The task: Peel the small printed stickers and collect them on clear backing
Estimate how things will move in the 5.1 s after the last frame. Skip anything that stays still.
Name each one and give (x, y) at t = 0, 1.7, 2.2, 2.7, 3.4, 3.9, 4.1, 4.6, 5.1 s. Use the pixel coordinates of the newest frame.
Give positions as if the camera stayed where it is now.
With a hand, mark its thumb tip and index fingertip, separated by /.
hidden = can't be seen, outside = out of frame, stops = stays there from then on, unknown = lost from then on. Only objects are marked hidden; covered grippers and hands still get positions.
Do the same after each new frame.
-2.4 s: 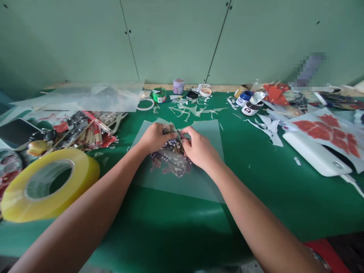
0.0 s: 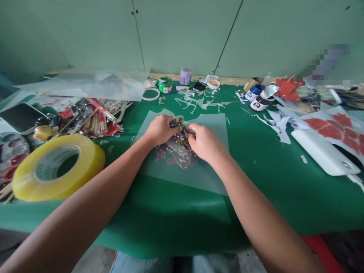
small clear sheet with printed sticker: (180, 143) (183, 141) (183, 128) (183, 124) (170, 117) (169, 119) (187, 120) (181, 139) (180, 142)
pink craft knife: (191, 131) (203, 127) (209, 131) (212, 129) (214, 115) (210, 118) (218, 114) (200, 119) (196, 127)
left hand: (179, 129)/(171, 131) (182, 125)/(175, 129) (185, 120)/(178, 117) (187, 126)/(173, 134) (175, 111)/(178, 107) (178, 117)/(181, 110) (184, 114)/(177, 113) (184, 123)/(172, 125) (180, 124)/(170, 126)
right hand: (191, 135)/(184, 131) (196, 125)/(194, 125) (192, 127)/(196, 130) (195, 124)/(199, 125) (201, 115)/(200, 119) (197, 117)/(197, 118) (203, 111)/(204, 127) (193, 119)/(196, 131) (194, 126)/(191, 132)

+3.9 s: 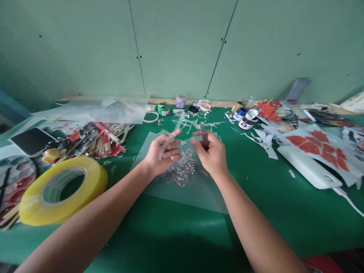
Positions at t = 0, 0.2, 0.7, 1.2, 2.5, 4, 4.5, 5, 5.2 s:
small clear sheet with printed sticker: (169, 141) (185, 142) (180, 158) (179, 160) (186, 157) (188, 159) (192, 156) (191, 157) (191, 159)
pink craft knife: (205, 140) (210, 136) (196, 140) (193, 146) (198, 145) (197, 145) hidden hidden hidden
left hand: (177, 139)/(179, 133) (182, 137)/(176, 136) (183, 143)/(172, 145) (179, 143)/(170, 146) (191, 145)/(184, 144) (191, 144)/(183, 148) (189, 137)/(181, 147) stops
right hand: (193, 139)/(194, 139) (198, 134)/(200, 148) (190, 140)/(193, 150) (191, 146)/(189, 151) (192, 149)/(187, 149) (191, 151)/(186, 147) (186, 150)/(184, 151) (181, 155)/(184, 155) (187, 150)/(185, 152)

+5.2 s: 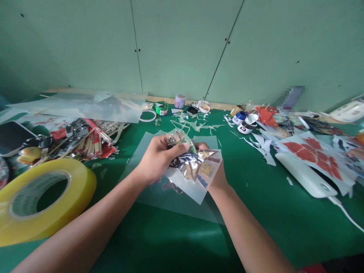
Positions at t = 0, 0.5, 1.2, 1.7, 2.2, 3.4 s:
small clear sheet with printed sticker: (193, 166) (191, 168) (191, 173) (190, 171) (189, 170) (190, 173)
left hand: (192, 145)/(183, 153) (192, 148)/(183, 157) (190, 150)/(176, 159) (188, 148)/(175, 158) (190, 148)/(177, 157) (190, 150)/(177, 160)
right hand: (187, 155)/(184, 157) (186, 158)/(186, 157) (188, 159)/(189, 162) (193, 156)/(190, 164) stops

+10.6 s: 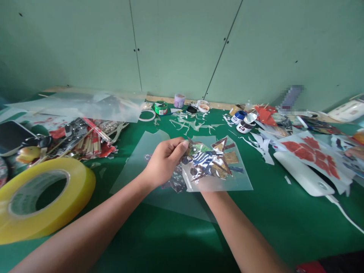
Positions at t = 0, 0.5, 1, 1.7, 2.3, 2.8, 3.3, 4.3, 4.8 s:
small clear sheet with printed sticker: (214, 163) (213, 165) (203, 174) (187, 167) (176, 167) stops
pink craft knife: hidden hidden (210, 138) (199, 148) (198, 150) (191, 151) (195, 153) hidden hidden
smartphone with light-colored edge: (13, 137) (13, 137) (13, 137) (13, 137) outside outside outside (180, 134) (180, 134)
left hand: (189, 140)/(178, 157) (188, 139)/(177, 156) (194, 149)/(180, 160) (180, 143)/(178, 136) (29, 119)/outside unknown

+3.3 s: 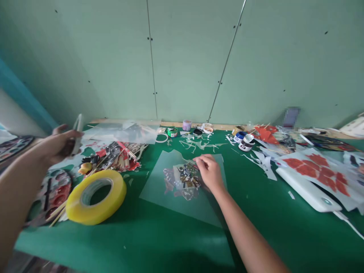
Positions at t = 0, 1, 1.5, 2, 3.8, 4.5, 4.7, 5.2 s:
small clear sheet with printed sticker: (187, 176) (187, 176) (187, 176) (187, 176) (187, 176) (190, 176) (189, 177) (193, 160)
pink craft knife: (202, 166) hidden hidden hidden (194, 164) (199, 162) (201, 159) (209, 148)
smartphone with light-colored edge: (76, 135) (190, 151) (190, 151) (186, 158) (173, 113) stops
left hand: (95, 135)/(82, 120) (180, 142)/(183, 139) (178, 143)/(182, 139) (171, 144)/(188, 145) (159, 144)/(166, 148) (188, 180)/(186, 163) (187, 174)/(183, 164) (194, 149)/(189, 153)
right hand: (198, 158)/(194, 160) (188, 158)/(191, 149) (194, 156)/(191, 147) (191, 150)/(188, 154) (179, 106)/(177, 106) (196, 164)/(197, 165) (199, 160)/(200, 162) (201, 148)/(203, 154)

